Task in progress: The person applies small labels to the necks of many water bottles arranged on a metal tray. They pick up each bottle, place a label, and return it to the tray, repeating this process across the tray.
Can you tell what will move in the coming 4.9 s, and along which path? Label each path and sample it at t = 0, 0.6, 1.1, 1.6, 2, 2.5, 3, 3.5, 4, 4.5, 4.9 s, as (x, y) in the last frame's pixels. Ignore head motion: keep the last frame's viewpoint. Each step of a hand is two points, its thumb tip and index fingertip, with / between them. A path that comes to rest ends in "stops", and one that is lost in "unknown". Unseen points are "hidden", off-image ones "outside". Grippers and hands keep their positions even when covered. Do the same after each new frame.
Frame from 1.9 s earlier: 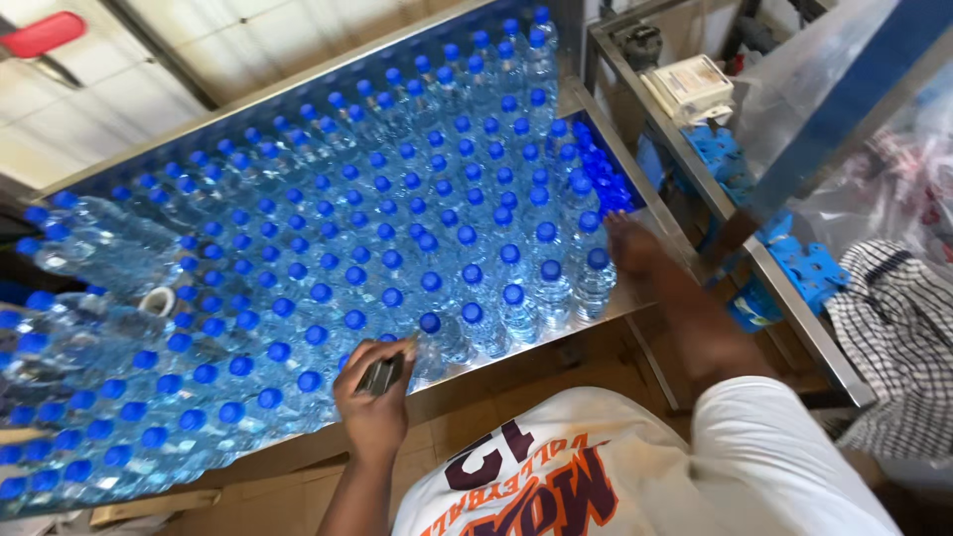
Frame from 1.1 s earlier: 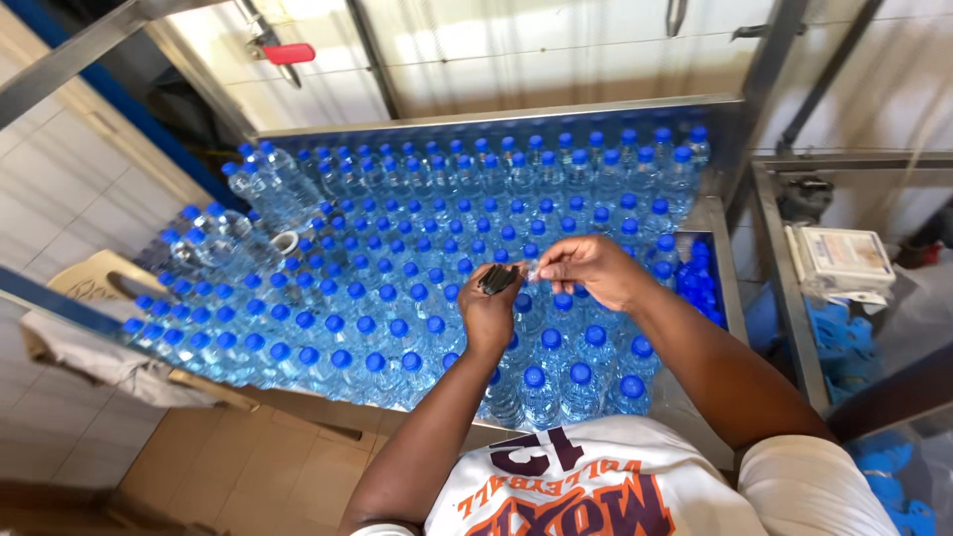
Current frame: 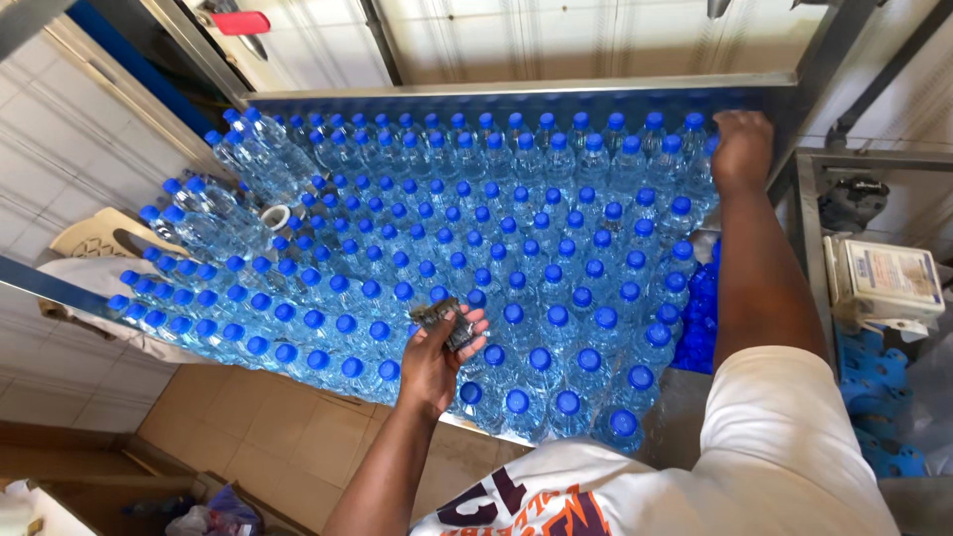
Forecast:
stack of clear labels in a binder clip: (442, 320) (433, 321) (418, 330) (424, 335) (416, 324) (443, 336) (486, 322) (476, 300) (459, 302) (491, 332) (489, 334)
clear water bottle with blue cap: (618, 429) (618, 429) (618, 429) (618, 429) (618, 429) (688, 438) (707, 415) stops
small clear neck label: hidden hidden hidden hidden hidden hidden hidden (515, 294) (500, 281) hidden hidden
left hand: (451, 314)/(465, 307) (443, 313)/(456, 305) (430, 325)/(442, 314) (440, 328)/(451, 317) (430, 318)/(441, 304) (460, 342)/(468, 325) (506, 327)/(507, 309) (508, 301)/(494, 284) (490, 297)/(478, 287) (511, 331)/(515, 318) (506, 332)/(508, 319)
right hand: (716, 115)/(709, 113) (710, 144)/(704, 132) (692, 145)/(711, 122) (714, 135)/(776, 107) (641, 484)/(712, 412) (662, 427)/(720, 431) (683, 330)/(713, 305) (515, 297)/(515, 293) (516, 268)/(506, 262) (785, 122)/(776, 109) (774, 92)/(764, 94)

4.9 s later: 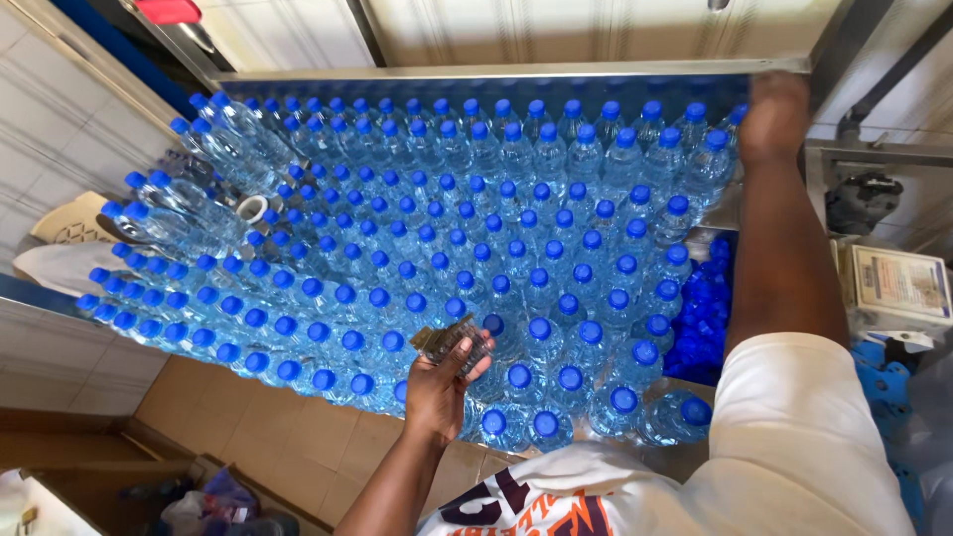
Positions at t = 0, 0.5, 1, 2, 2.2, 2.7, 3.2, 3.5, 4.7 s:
stack of clear labels in a binder clip: (451, 342) (442, 335) (415, 336) (421, 322) (426, 323) (412, 322) (522, 388) (499, 376) (462, 357)
small clear neck label: hidden hidden hidden (457, 303) (457, 306) (444, 318) hidden hidden hidden
left hand: (467, 341)/(472, 326) (460, 338)/(466, 322) (435, 335)/(437, 324) (451, 315)/(439, 306) (466, 319)/(446, 305) (443, 319)/(435, 313) (550, 403)/(555, 396) (530, 385)/(534, 377) (488, 359)/(493, 353)
right hand: (762, 84)/(752, 86) (771, 146)/(743, 88) (651, 71)/(651, 78) (463, 302)/(452, 298) (461, 305)/(459, 300) (469, 322)/(450, 316) (724, 104)/(718, 99) (705, 97)/(704, 85) (744, 125)/(731, 90)

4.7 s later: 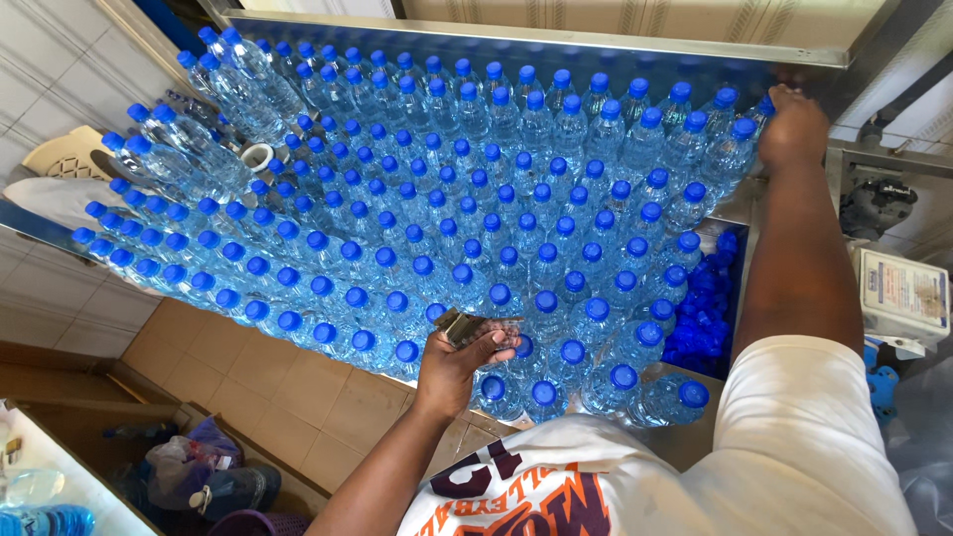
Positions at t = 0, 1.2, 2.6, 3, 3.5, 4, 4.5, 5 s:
stack of clear labels in a binder clip: (475, 329) (429, 291) (439, 292) (435, 293) (440, 290) (439, 288) (438, 292) (437, 295)
left hand: (502, 334)/(507, 328) (463, 283)/(456, 278) (469, 291)/(469, 281) (455, 285)/(460, 278) (463, 288)/(466, 280) (462, 284)/(461, 276) (472, 278)/(465, 273) (469, 278)/(464, 275)
right hand: (777, 121)/(769, 83) (478, 262)/(472, 260) (699, 108)/(711, 98) (731, 157)/(716, 88) (698, 122)/(712, 106) (691, 125)/(701, 102) (472, 284)/(473, 273) (491, 278)/(470, 272)

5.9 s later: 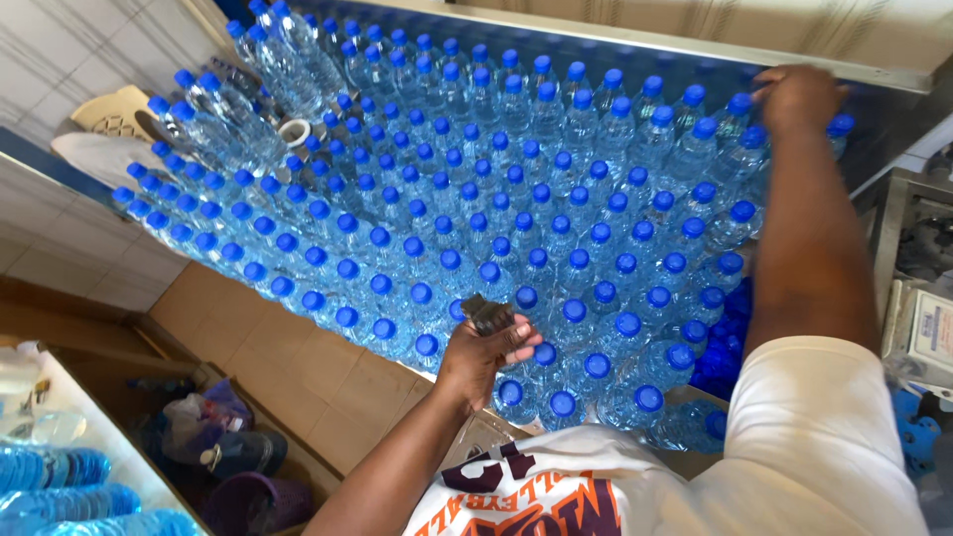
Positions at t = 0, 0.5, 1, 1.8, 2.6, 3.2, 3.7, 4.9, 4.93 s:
stack of clear labels in a binder clip: (491, 316) (481, 311) (474, 311) (463, 311) (459, 310) (431, 296) (390, 270) (407, 301) (406, 303)
small clear neck label: (678, 143) (741, 96) hidden hidden hidden hidden hidden hidden hidden
left hand: (527, 328)/(525, 320) (516, 316)/(514, 313) (510, 316)/(507, 311) (492, 313)/(494, 308) (488, 313)/(491, 303) (449, 288)/(449, 277) (412, 276)/(411, 258) (429, 310)/(441, 300) (427, 309)/(439, 301)
right hand: (763, 92)/(754, 78) (758, 87)/(743, 90) (740, 90)/(732, 68) (742, 91)/(742, 60) (725, 119)/(740, 78) (531, 197)/(547, 215) (409, 266)/(404, 256) (749, 104)/(742, 96) (742, 101)/(736, 97)

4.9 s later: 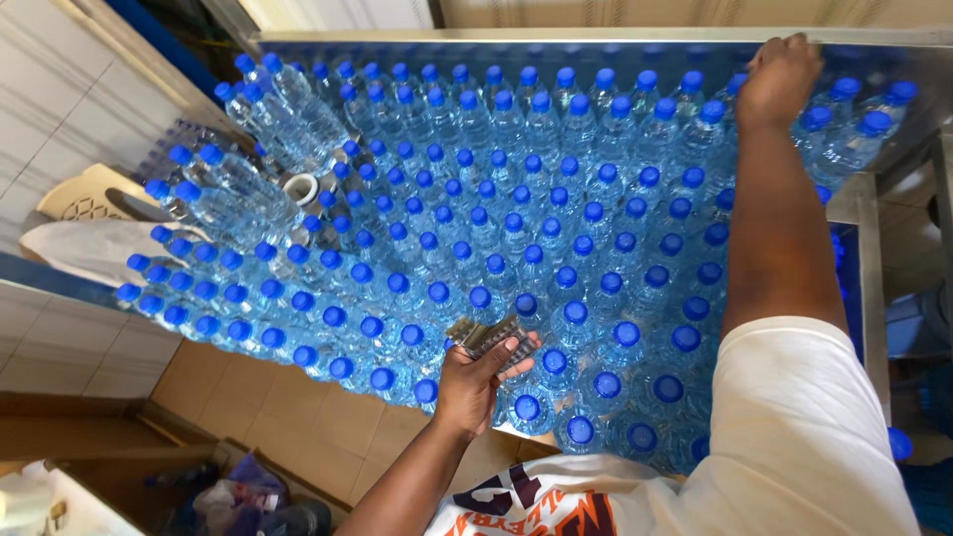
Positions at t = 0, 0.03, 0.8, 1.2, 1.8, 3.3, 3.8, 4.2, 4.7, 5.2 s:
stack of clear labels in a binder clip: (487, 337) (487, 339) (471, 340) (446, 321) (441, 321) (493, 344) (480, 330) (460, 327) (437, 312) (431, 310)
left hand: (514, 342)/(521, 329) (513, 342)/(521, 329) (496, 340)/(501, 329) (469, 311)/(461, 304) (470, 309)/(458, 301) (521, 345)/(520, 336) (506, 330)/(503, 321) (489, 322)/(484, 314) (470, 304)/(460, 294) (459, 304)/(447, 296)
right hand: (767, 72)/(760, 66) (759, 71)/(753, 68) (752, 118)/(732, 72) (502, 285)/(482, 245) (485, 294)/(478, 291) (705, 56)/(695, 69) (701, 101)/(677, 71) (669, 64)/(661, 44) (466, 290)/(461, 282) (470, 285)/(462, 284)

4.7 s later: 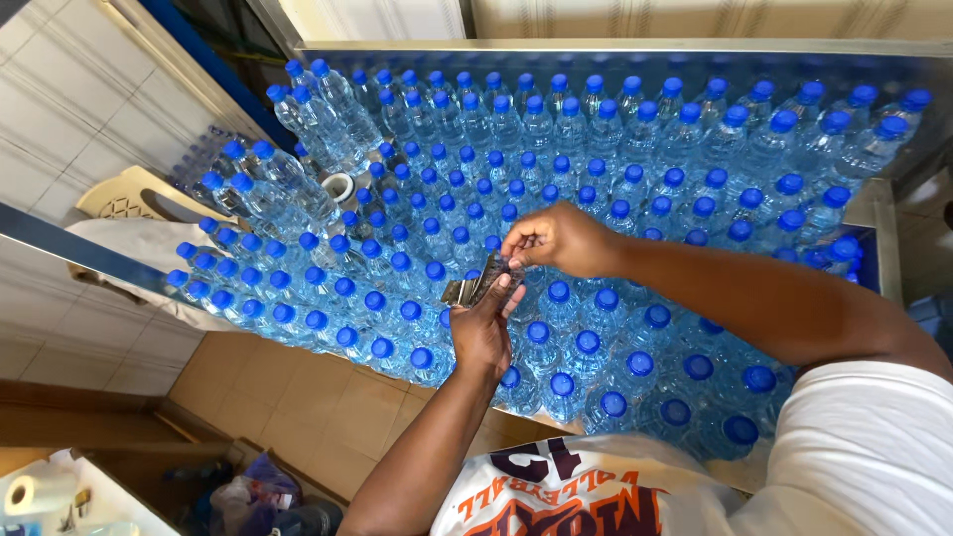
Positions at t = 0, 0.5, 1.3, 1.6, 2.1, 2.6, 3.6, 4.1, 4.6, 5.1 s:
stack of clear labels in a binder clip: (478, 284) (473, 282) (587, 386) (593, 382) (560, 343) (481, 291) (512, 301) (509, 299) (501, 300) (498, 303)
left hand: (510, 277)/(500, 269) (501, 276)/(488, 270) (610, 412)/(618, 404) (614, 404)/(621, 398) (599, 360)/(597, 359) (518, 285)/(508, 276) (543, 298)/(533, 286) (537, 299)/(536, 288) (533, 293)/(524, 283) (534, 303)/(524, 290)
right hand: (509, 262)/(504, 254) (516, 254)/(508, 252) (686, 75)/(679, 64) (692, 64)/(685, 62) (662, 65)/(674, 41) (519, 290)/(519, 269) (789, 116)/(782, 106) (772, 122)/(754, 90) (566, 271)/(554, 247) (543, 296)/(539, 288)

